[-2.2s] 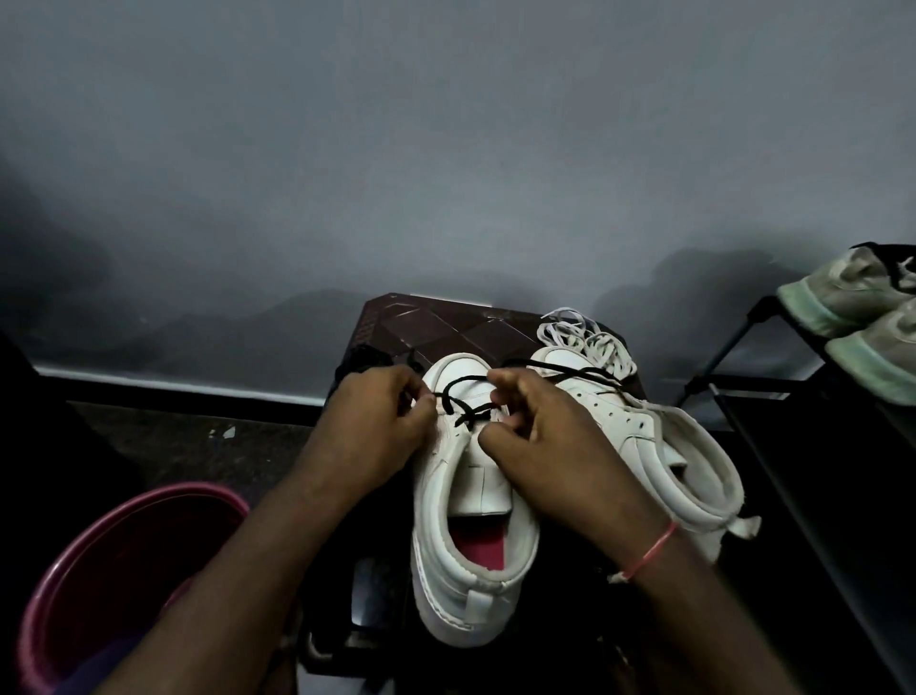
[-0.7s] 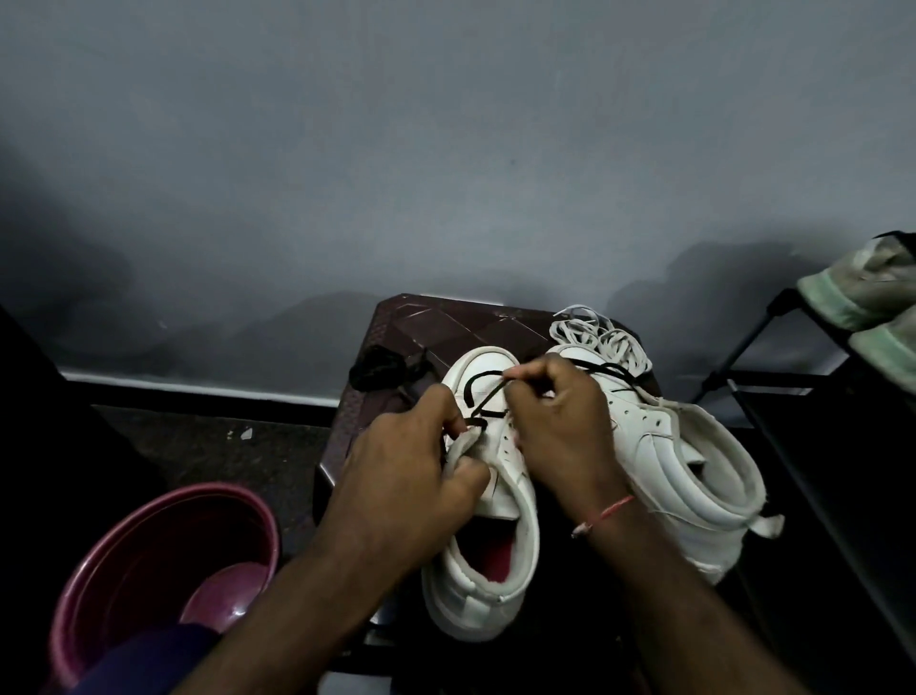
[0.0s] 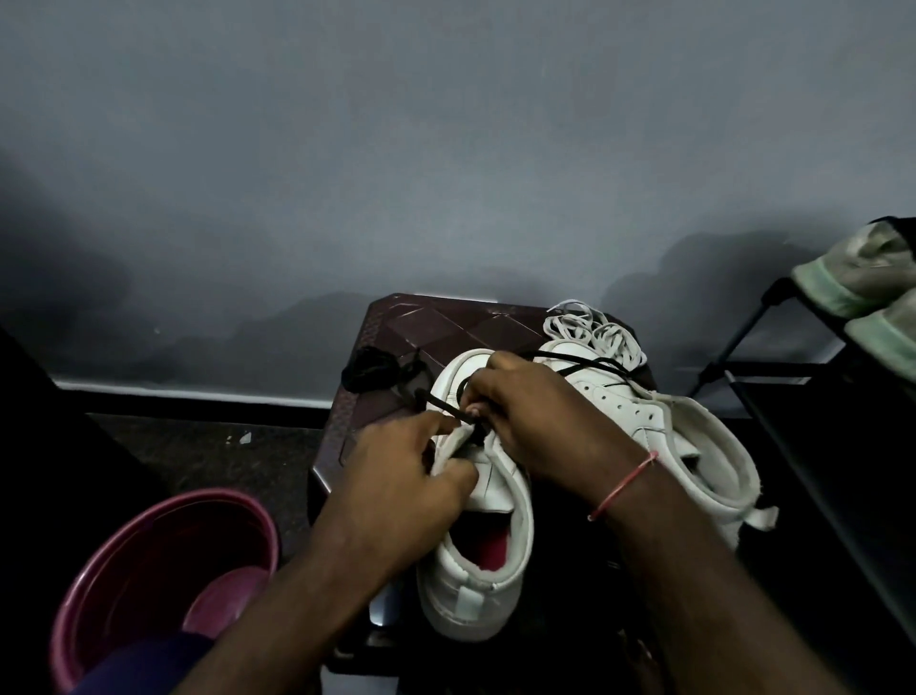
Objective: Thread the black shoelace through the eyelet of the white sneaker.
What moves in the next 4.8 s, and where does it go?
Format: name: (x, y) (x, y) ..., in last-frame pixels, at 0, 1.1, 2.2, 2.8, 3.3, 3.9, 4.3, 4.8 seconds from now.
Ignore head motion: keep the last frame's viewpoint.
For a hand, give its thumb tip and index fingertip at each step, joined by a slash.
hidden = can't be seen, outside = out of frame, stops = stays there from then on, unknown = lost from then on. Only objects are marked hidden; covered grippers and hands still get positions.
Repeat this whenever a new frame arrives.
black shoelace: (465, 408) (478, 389) (471, 389) (474, 387) (489, 388) (483, 402) (469, 397) (471, 394)
left hand: (464, 465)/(471, 450) (452, 454)/(476, 399) (449, 451)/(468, 393) (448, 453)/(475, 395) (450, 453)/(480, 395) (453, 459)/(481, 390) (451, 456)/(474, 402) (448, 456)/(477, 388)
right hand: (471, 399)/(458, 405) (513, 372)/(492, 338) (504, 397)/(470, 351) (498, 385)/(476, 355) (550, 338)/(551, 337) (483, 389)/(456, 377) (485, 373)/(494, 379) (485, 405)/(453, 379)

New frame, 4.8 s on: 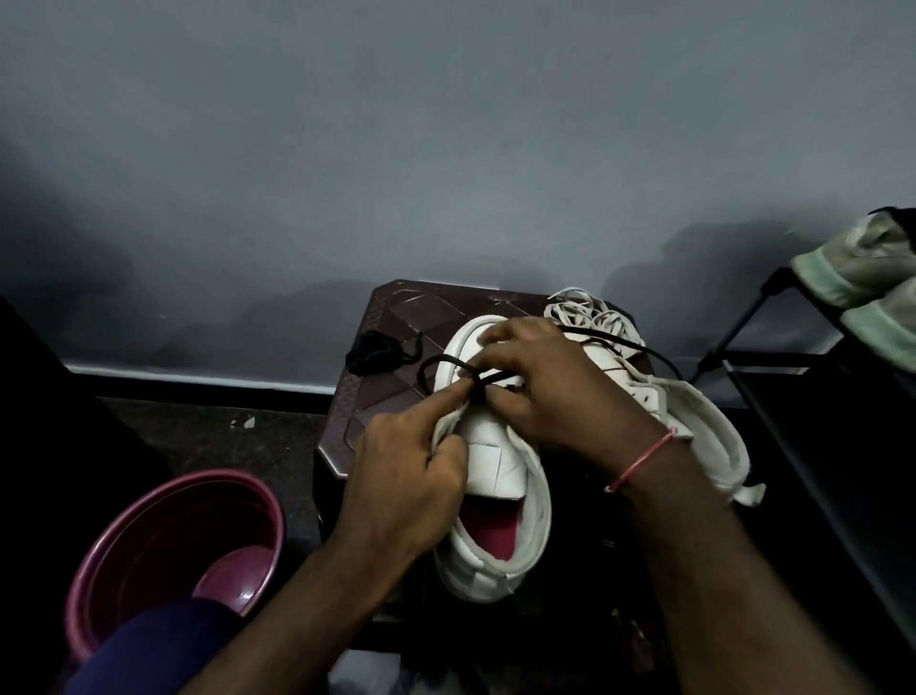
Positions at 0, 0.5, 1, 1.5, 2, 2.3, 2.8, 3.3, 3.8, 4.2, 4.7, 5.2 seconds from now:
white sneaker: (491, 459) (491, 459) (485, 456) (487, 457) (491, 471) (494, 478) (494, 478) (494, 478) (492, 483) (491, 480) (481, 474) (480, 477)
black shoelace: (472, 375) (520, 358) (489, 371) (544, 346) (562, 337) (552, 320) (558, 395) (565, 335) (599, 283) (556, 406) (513, 368) (517, 370)
left hand: (450, 434)/(478, 369) (448, 438)/(473, 345) (448, 426)/(466, 369) (449, 431)/(461, 374) (483, 360)/(473, 327) (540, 321)/(563, 315) (576, 395)/(574, 389) (533, 347)/(560, 338) (544, 401)/(547, 406) (524, 369)/(544, 401) (510, 390)/(517, 400) (515, 402)/(525, 393)
right hand: (486, 386)/(455, 362) (590, 272)/(586, 282) (484, 367)/(473, 359) (597, 292)/(586, 301) (558, 301)/(549, 306) (532, 351)/(519, 357) (562, 391)/(573, 426) (572, 294)/(577, 334) (569, 283)/(554, 325) (524, 329)/(517, 390) (516, 341)/(520, 356) (509, 374)/(518, 417)

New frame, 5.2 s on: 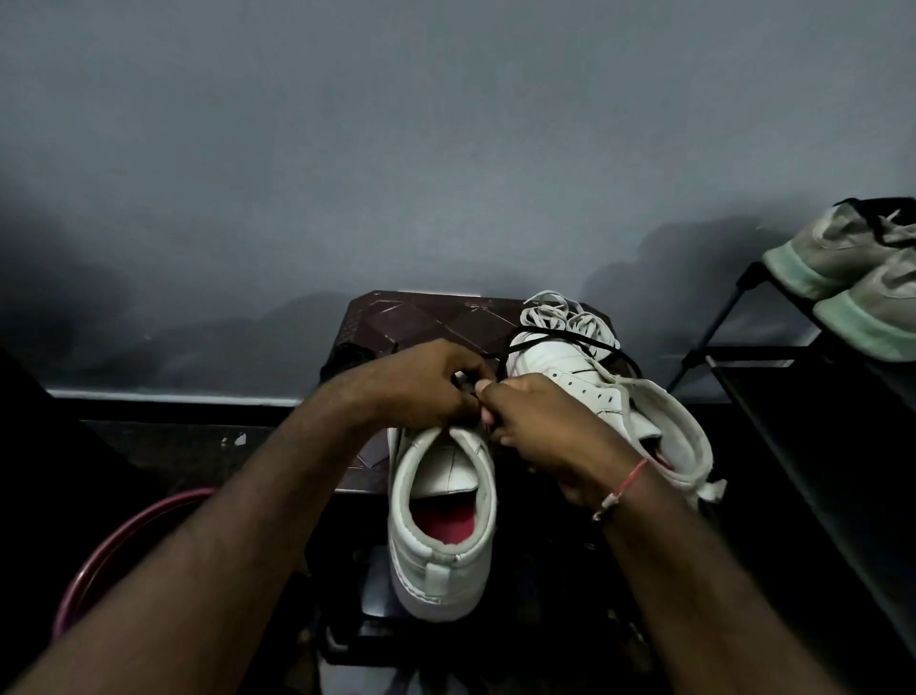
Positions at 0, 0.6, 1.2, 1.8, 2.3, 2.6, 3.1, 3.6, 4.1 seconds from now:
white sneaker: (444, 484) (435, 486) (427, 486) (425, 494) (426, 485) (428, 482) (444, 476) (435, 483) (432, 490)
black shoelace: (484, 375) (499, 375) (524, 311) (482, 373) (701, 295) (521, 331) (471, 379) (544, 304) (465, 364)
left hand: (484, 407)/(494, 398) (478, 401)/(480, 395) (474, 407)/(475, 402) (463, 418)/(466, 410) (463, 403)/(458, 398) (455, 389)/(457, 390) (451, 376)/(454, 377) (463, 398)/(459, 397) (457, 403)/(462, 397)
right hand: (475, 380)/(484, 423) (511, 360)/(539, 387) (520, 281)/(495, 306) (460, 379)/(486, 431) (761, 246)/(724, 245) (489, 332)/(513, 365) (452, 375)/(491, 433) (521, 283)/(475, 310) (444, 374)/(471, 412)

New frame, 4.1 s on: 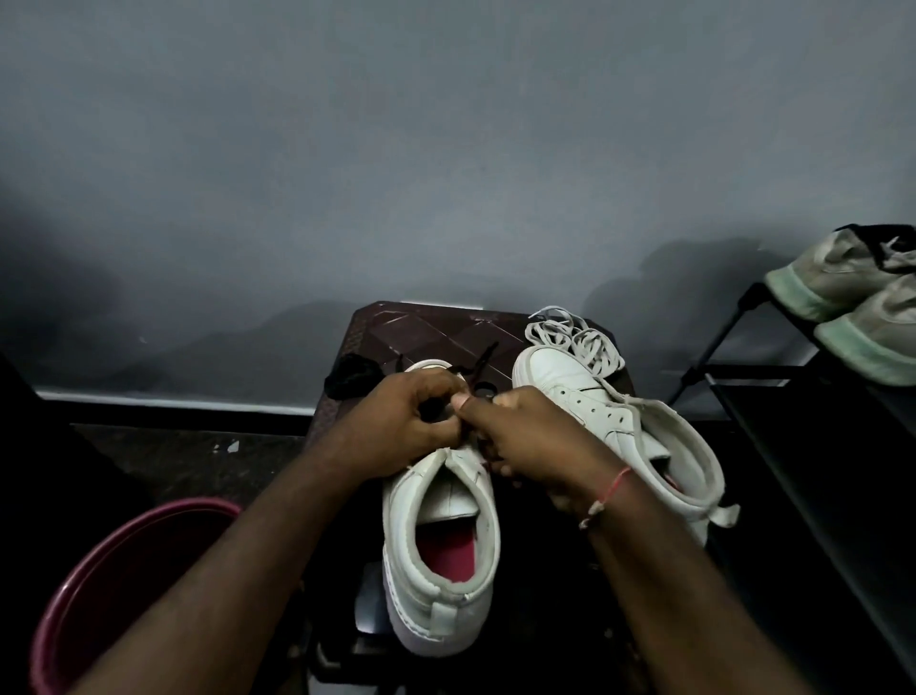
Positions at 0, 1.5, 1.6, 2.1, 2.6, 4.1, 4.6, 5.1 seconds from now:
black shoelace: (475, 380) (461, 416) (468, 408) (543, 345) (499, 355) (501, 355) (500, 347) (482, 358)
left hand: (466, 419)/(471, 413) (473, 439)/(476, 424) (476, 428)/(478, 421) (486, 407)/(480, 416) (498, 384)/(495, 402) (527, 415)/(520, 316) (527, 397)/(530, 341) (519, 393)/(504, 354)
right hand: (454, 390)/(482, 429) (459, 408)/(493, 461) (467, 392)/(513, 433) (567, 298)/(578, 362) (514, 306)/(470, 336) (501, 346)/(452, 357) (490, 346)/(460, 349) (496, 330)/(458, 359)

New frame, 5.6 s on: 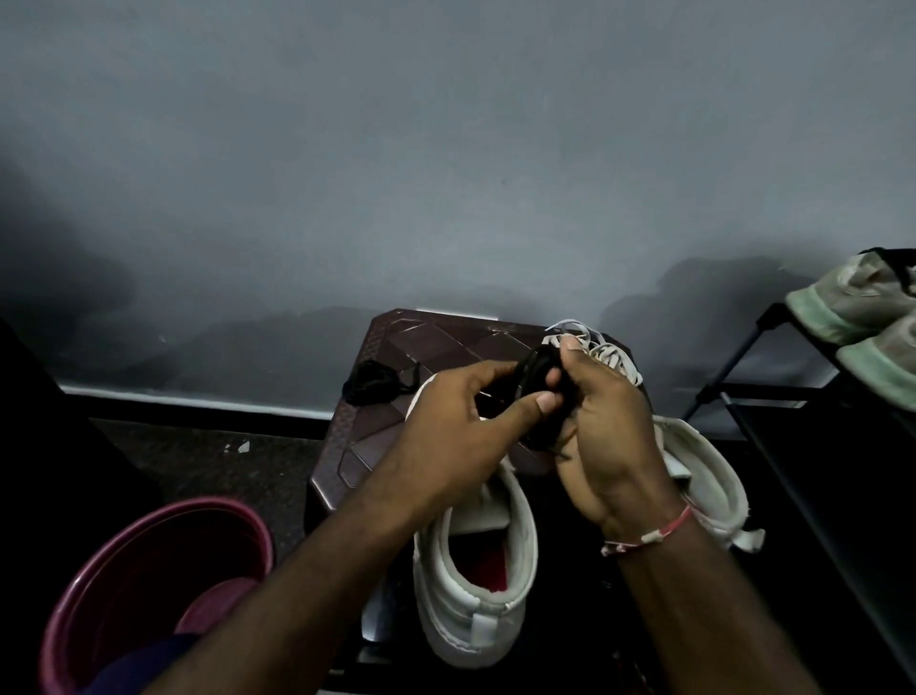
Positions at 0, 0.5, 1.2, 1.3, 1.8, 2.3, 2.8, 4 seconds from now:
white sneaker: (474, 530) (474, 530) (474, 530) (474, 530) (474, 530) (474, 530) (474, 530) (494, 478)
black shoelace: (542, 387) (486, 340) (415, 305) (411, 307) (406, 332) (402, 330) stops
left hand: (559, 399)/(546, 384) (472, 337)/(507, 353) (404, 300)/(411, 322) (401, 296)/(401, 318) (400, 334)/(382, 337) (382, 321)/(375, 336) (369, 347)/(371, 365) (492, 433)/(491, 401)
right hand: (564, 332)/(549, 365) (518, 276)/(487, 320) (408, 271)/(414, 308) (405, 284)/(422, 309) (420, 319)/(436, 318) (418, 322)/(427, 320) (404, 356)/(381, 357) (513, 445)/(511, 403)

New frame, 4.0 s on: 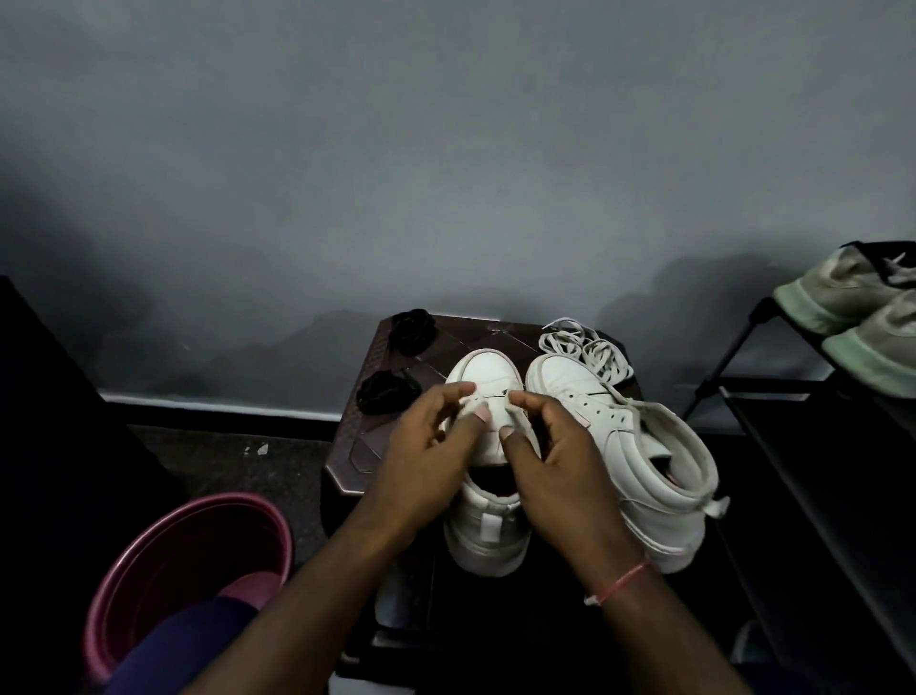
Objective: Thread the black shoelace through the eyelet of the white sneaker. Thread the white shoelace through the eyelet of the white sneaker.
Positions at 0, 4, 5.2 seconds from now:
white sneaker: (488, 459) (482, 470) (421, 456)
white sneaker: (637, 456) (637, 456) (509, 467)
left hand: (484, 417)/(483, 389) (478, 382)/(492, 360) (429, 381)/(446, 365)
right hand: (504, 428)/(501, 391) (475, 405)/(485, 387) (484, 402)/(517, 403)

